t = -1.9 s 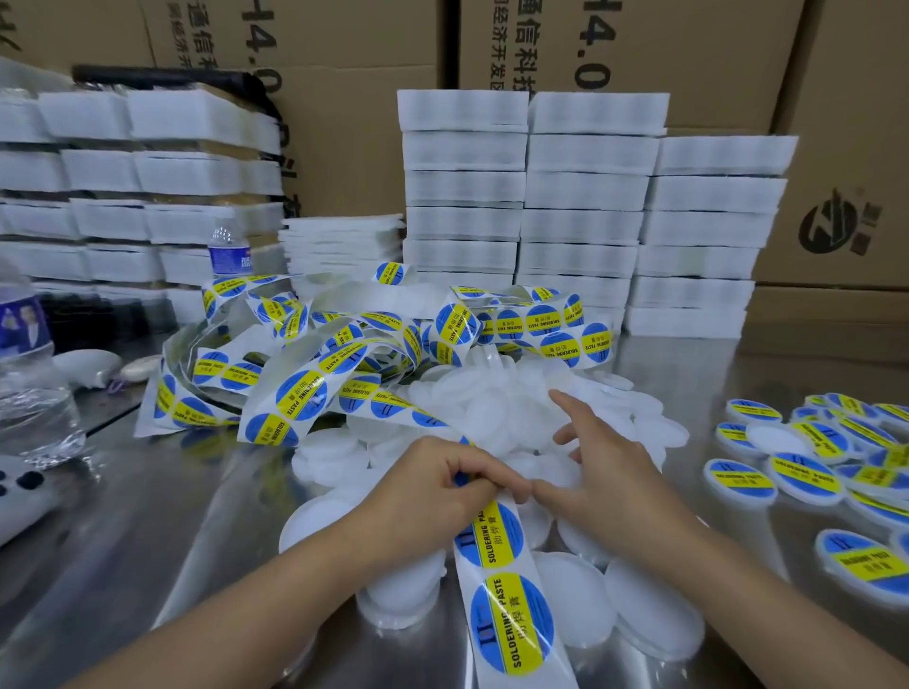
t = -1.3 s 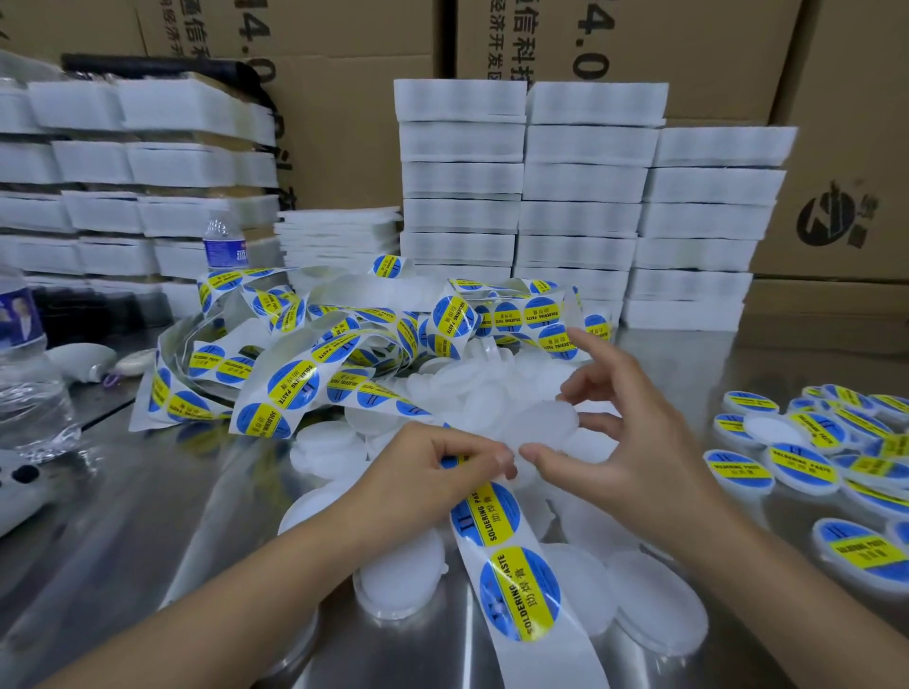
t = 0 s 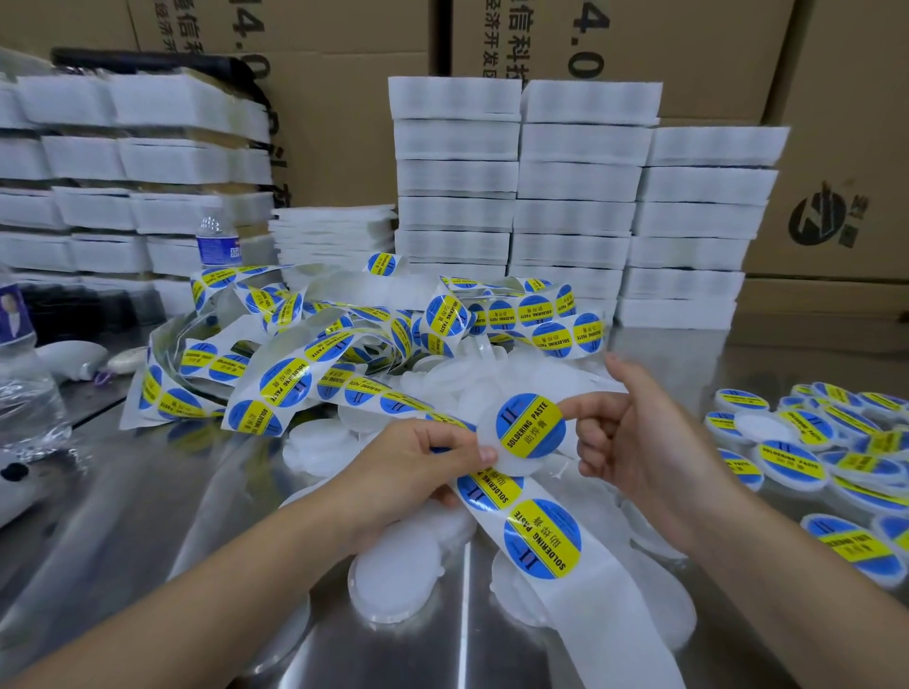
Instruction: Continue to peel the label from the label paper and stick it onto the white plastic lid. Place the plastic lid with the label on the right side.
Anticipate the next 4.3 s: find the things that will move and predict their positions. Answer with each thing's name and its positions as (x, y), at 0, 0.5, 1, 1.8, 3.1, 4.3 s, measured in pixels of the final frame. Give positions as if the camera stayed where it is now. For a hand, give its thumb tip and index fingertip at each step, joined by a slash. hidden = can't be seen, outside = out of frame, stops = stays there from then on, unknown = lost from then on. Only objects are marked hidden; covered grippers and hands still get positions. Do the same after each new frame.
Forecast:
long strip of blue and yellow labels: (497, 494) (500, 494) (498, 494) (492, 492) (522, 532) (374, 455)
round white plastic lid: (507, 439) (515, 439) (513, 442) (508, 433) (537, 459) (727, 430)
round blue and yellow label: (530, 425) (517, 436) (514, 440) (509, 431) (537, 459) (727, 430)
round blue and yellow label: (543, 538) (544, 540) (545, 542) (538, 542) (573, 602) (427, 502)
round blue and yellow label: (490, 487) (491, 489) (491, 490) (486, 486) (517, 530) (372, 455)
left hand: (503, 452)/(506, 468) (502, 454)/(505, 469) (500, 453)/(503, 467) (489, 440)/(499, 458) (528, 491)/(532, 504) (299, 381)/(208, 314)
right hand: (594, 357)/(555, 419) (581, 366)/(538, 425) (581, 368)/(535, 425) (593, 355)/(563, 427) (536, 405)/(567, 465) (736, 426)/(734, 404)

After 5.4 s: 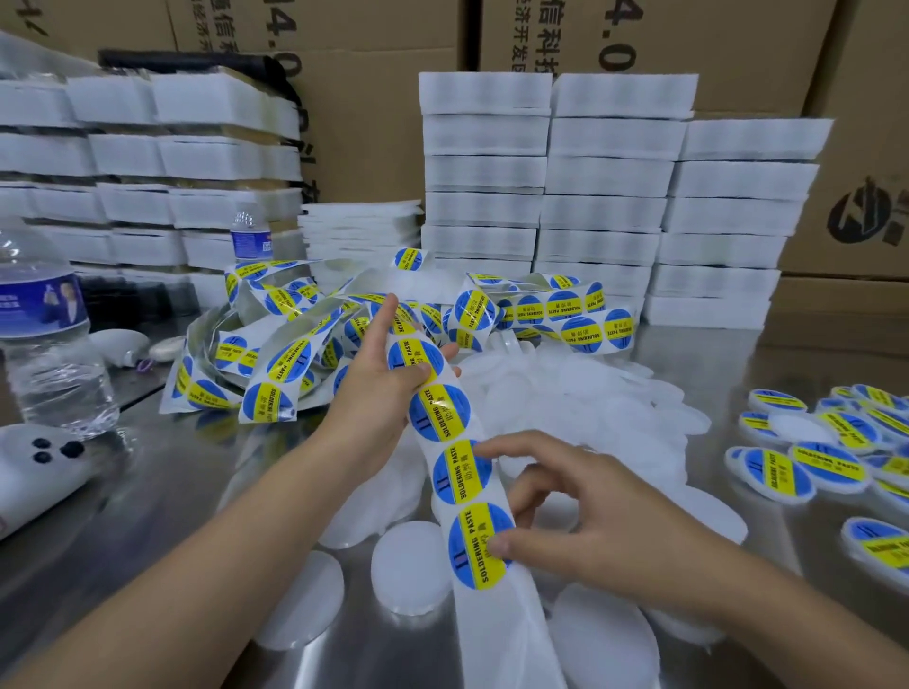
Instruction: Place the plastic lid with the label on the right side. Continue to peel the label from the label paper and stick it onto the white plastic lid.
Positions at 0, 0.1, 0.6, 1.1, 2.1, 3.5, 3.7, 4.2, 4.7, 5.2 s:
long strip of blue and yellow labels: (460, 472) (460, 469) (467, 466) (463, 452) (443, 481) (505, 511) (509, 511) (512, 511) (512, 510) (525, 512)
round white plastic lid: (604, 636) (604, 636) (604, 636) (604, 636) (576, 569) (528, 420) (531, 421) (536, 425) stops
round blue and yellow label: (481, 546) (483, 537) (492, 530) (504, 521) hidden (560, 413) (546, 421) stops
round blue and yellow label: (462, 472) (460, 467) (467, 466) (462, 452) (425, 558) (530, 598) (535, 596) (538, 598) (538, 596) (555, 599)
round blue and yellow label: (440, 412) (439, 412) (442, 415) (431, 413) (443, 481) (506, 514) (510, 513) (514, 514) (513, 512) (526, 513)
left hand: (425, 372)/(398, 292) (426, 376)/(396, 297) (431, 382)/(398, 309) (419, 387)/(390, 311) (462, 436)/(489, 320) (522, 428)/(523, 446) (525, 429)/(529, 446) (527, 434)/(528, 449) (527, 430)/(531, 444) (529, 431)/(538, 451)
right hand: (481, 540)/(464, 456) (488, 537)/(464, 478) (489, 516)/(479, 478) (503, 514)/(509, 501) (576, 633)/(518, 431) (629, 352)/(574, 397) (617, 360)/(557, 400) (611, 364)/(546, 399) (605, 370)/(550, 393) (561, 389)/(538, 406)

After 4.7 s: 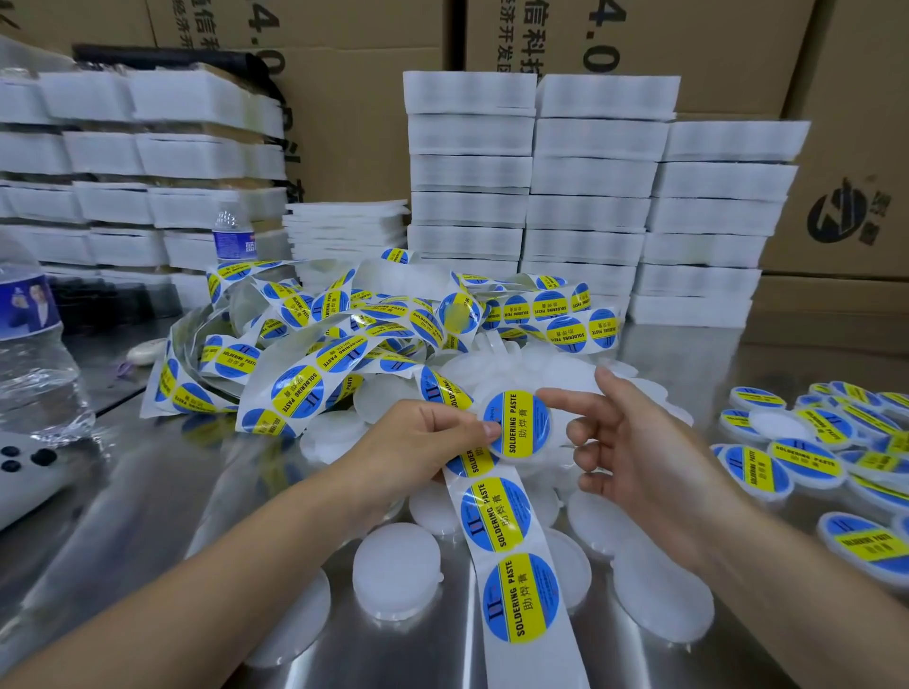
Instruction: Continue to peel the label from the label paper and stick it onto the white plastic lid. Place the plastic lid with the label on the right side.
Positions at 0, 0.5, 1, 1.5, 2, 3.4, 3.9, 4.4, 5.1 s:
long strip of blue and yellow labels: (494, 511) (507, 514) (531, 511) (516, 506) (530, 511) (512, 469) (486, 465) (480, 458) (480, 457)
round white plastic lid: (517, 426) (522, 428) (534, 454) (519, 450) (529, 446) (600, 379) (778, 436) (818, 461) (818, 461)
round blue and yellow label: (517, 425) (522, 427) (534, 448) (519, 441) (530, 441) (600, 379) (775, 436) (815, 456) (815, 456)
round blue and yellow label: (520, 598) (537, 600) (572, 583) (548, 587) (565, 582) (550, 535) (526, 528) (512, 511) (506, 508)
round blue and yellow label: (496, 514) (508, 515) (534, 511) (516, 506) (530, 511) (512, 467) (486, 465) (473, 449) (475, 452)
left hand: (509, 431)/(514, 445) (511, 433)/(520, 453) (522, 458)/(518, 480) (517, 452)/(511, 470) (524, 477)/(511, 483) (501, 431)/(511, 423) (469, 429)/(494, 419) (460, 422)/(483, 406) (480, 438)/(479, 382)
right hand: (587, 370)/(533, 394) (543, 390)/(520, 407) (518, 435)/(486, 430) (508, 441)/(471, 431) (509, 443)/(522, 461) (590, 364)/(602, 381) (795, 424)/(807, 399) (517, 506)/(504, 446) (511, 482)/(506, 474)

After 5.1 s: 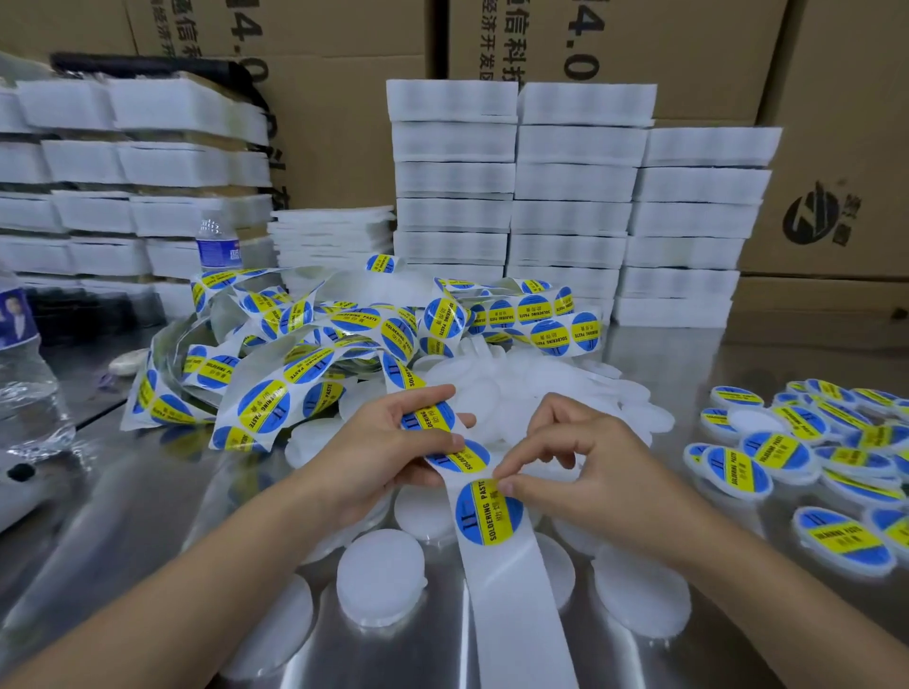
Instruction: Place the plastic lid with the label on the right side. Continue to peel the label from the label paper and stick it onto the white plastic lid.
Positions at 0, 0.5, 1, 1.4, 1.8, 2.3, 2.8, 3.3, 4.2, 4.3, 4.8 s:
long strip of blue and yellow labels: (463, 462) (433, 470) (428, 470) (430, 472) (459, 484) (472, 485) stops
round white plastic lid: (547, 571) (547, 571) (547, 571) (533, 561) (504, 452) (501, 425) (493, 425) stops
round blue and yellow label: (489, 511) (519, 404) (483, 403) (491, 398) (561, 332) (536, 371) (514, 408) (497, 423) stops
round blue and yellow label: (459, 456) (433, 470) (428, 470) (430, 472) (459, 486) (473, 485) stops
left hand: (463, 443)/(462, 387) (431, 436)/(454, 393) (426, 430)/(453, 400) (425, 433)/(458, 413) (464, 453)/(487, 428) (497, 452)/(478, 459) (472, 437)/(471, 454) (479, 440)/(480, 450) stops
right hand: (492, 485)/(487, 478) (534, 432)/(530, 398) (518, 636)/(473, 423) (523, 601)/(479, 414) (501, 470)/(545, 327) (541, 386)/(541, 343) (590, 342)/(539, 401) (571, 355)/(512, 410) (563, 360)/(508, 412) (557, 363)/(506, 411) (543, 407)/(517, 423)

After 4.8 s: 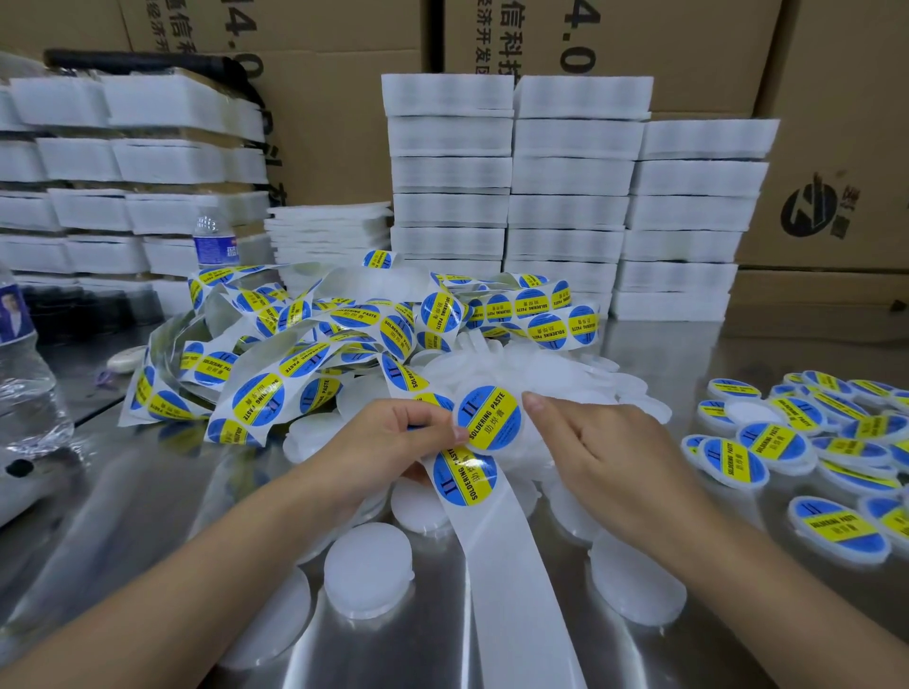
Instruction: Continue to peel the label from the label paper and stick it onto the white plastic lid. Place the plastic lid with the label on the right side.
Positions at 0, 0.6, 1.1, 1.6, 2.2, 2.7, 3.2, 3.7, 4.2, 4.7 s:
long strip of blue and yellow labels: (463, 476) (494, 484) (495, 494) (496, 473) (436, 418) (374, 438) (509, 421) (560, 430) (541, 459) (486, 499)
round white plastic lid: (489, 419) (509, 433) (514, 451) (537, 421) (715, 392) (727, 406) (744, 428) stops
round blue and yellow label: (489, 418) (510, 431) (514, 450) (536, 421) (714, 392) (727, 407) (744, 426) stops
round blue and yellow label: (464, 476) (495, 485) (500, 497) (497, 473) (474, 464) (420, 489) (538, 492) (579, 499) (584, 532) (624, 617)
left hand: (469, 433)/(475, 445) (502, 476)/(492, 472) (507, 488)/(495, 493) (504, 467)/(506, 451) (433, 373)/(398, 301) (312, 351)/(208, 293) (310, 291)/(324, 303) (290, 264)/(274, 178) (276, 311)/(257, 268) (307, 322)/(341, 344)
right hand: (538, 398)/(513, 415) (488, 439)/(539, 458) (487, 429)/(549, 463) (546, 367)/(569, 438) (725, 379)/(733, 410) (650, 341)/(654, 333) (488, 417)/(489, 345) (537, 432)/(495, 346) (520, 473)/(468, 413) (533, 568)/(443, 453)

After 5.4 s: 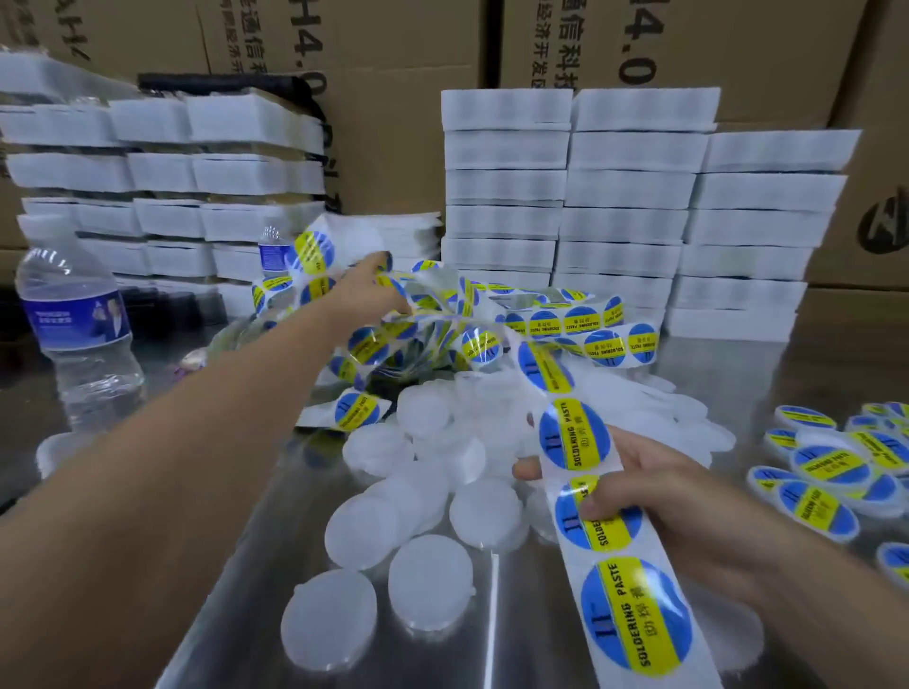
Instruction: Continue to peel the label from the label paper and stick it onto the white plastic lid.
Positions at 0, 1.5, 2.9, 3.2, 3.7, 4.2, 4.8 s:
long strip of blue and yellow labels: (582, 469) (534, 460) (516, 445) (507, 470) (518, 485) (530, 488) (535, 483)
round white plastic lid: (721, 625) (721, 625) (718, 621) (693, 590) (633, 473) (602, 449) (571, 408)
round blue and yellow label: (636, 615) (536, 462) hidden hidden (656, 349) (657, 337) (646, 351)
left hand: (408, 305)/(400, 260) (508, 366)/(512, 291) (487, 407)/(544, 339) (499, 413)/(555, 355) (510, 418)/(553, 416) (530, 426)/(560, 427) (573, 428)/(547, 458)
right hand: (586, 522)/(525, 457) (545, 473)/(543, 425) (686, 646)/(621, 413) (680, 643)/(598, 437) (613, 498)/(631, 353) (574, 466)/(633, 341) (724, 334)/(650, 353)

